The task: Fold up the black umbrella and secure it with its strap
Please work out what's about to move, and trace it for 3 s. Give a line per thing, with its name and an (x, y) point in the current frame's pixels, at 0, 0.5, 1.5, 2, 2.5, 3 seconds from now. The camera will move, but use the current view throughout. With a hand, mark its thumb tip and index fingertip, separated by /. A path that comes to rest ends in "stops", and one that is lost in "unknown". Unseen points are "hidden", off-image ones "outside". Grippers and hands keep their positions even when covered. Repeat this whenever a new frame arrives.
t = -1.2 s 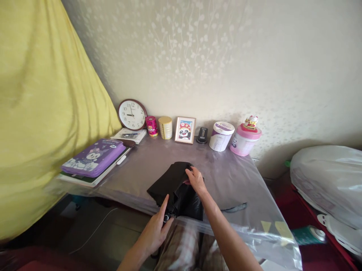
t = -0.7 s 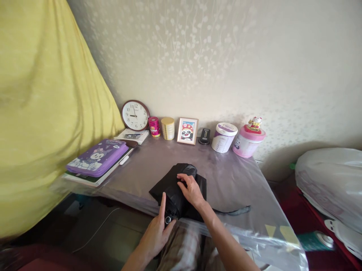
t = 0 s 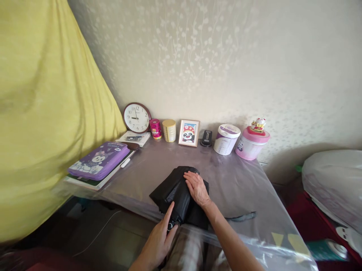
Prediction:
right hand: (187, 182)/(183, 177) (215, 179)/(211, 177) (205, 187)/(208, 192) (203, 186)/(202, 187) (191, 179)/(193, 173) (185, 185)/(186, 174)

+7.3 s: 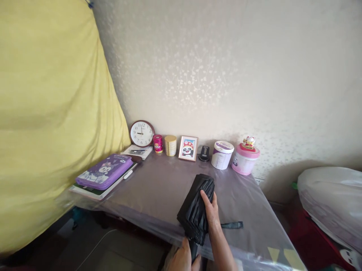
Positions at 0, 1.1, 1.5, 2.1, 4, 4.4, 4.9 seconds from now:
black folding umbrella: (197, 212) (201, 214) (201, 215) (199, 212) (194, 225) (185, 222) (178, 220)
left hand: (197, 256)/(187, 238) (204, 257)/(202, 258) unknown
right hand: (203, 191)/(209, 188) (207, 193)/(206, 190) (203, 194)/(205, 194) (200, 194)/(205, 194) (190, 222)/(185, 216) (198, 225)/(199, 232) (210, 223)/(204, 217)

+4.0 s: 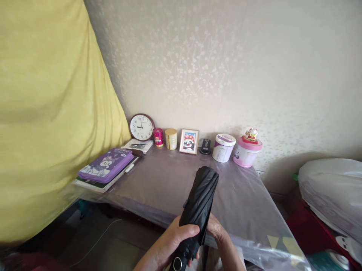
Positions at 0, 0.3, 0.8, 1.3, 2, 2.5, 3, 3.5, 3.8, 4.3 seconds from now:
black folding umbrella: (196, 217) (187, 214) (179, 211) (179, 212) (180, 212) (182, 211) (183, 211) (184, 213) (183, 215) (180, 210)
left hand: (199, 226)/(200, 229) (193, 225)/(193, 219) (184, 219)/(180, 209) (183, 217)/(182, 212) (187, 217)/(184, 200) (184, 220)/(182, 192) (181, 222)/(182, 194) (182, 226)/(182, 194) (183, 225)/(184, 196) (182, 218)/(178, 193)
right hand: (191, 213)/(186, 207) (199, 216)/(201, 223) (211, 214)/(205, 209) (215, 213)/(211, 209) (209, 210)/(202, 210) (198, 210)/(190, 210) (191, 207)/(188, 205) (190, 204)/(189, 207) (192, 206)/(188, 204) (200, 203)/(195, 199)

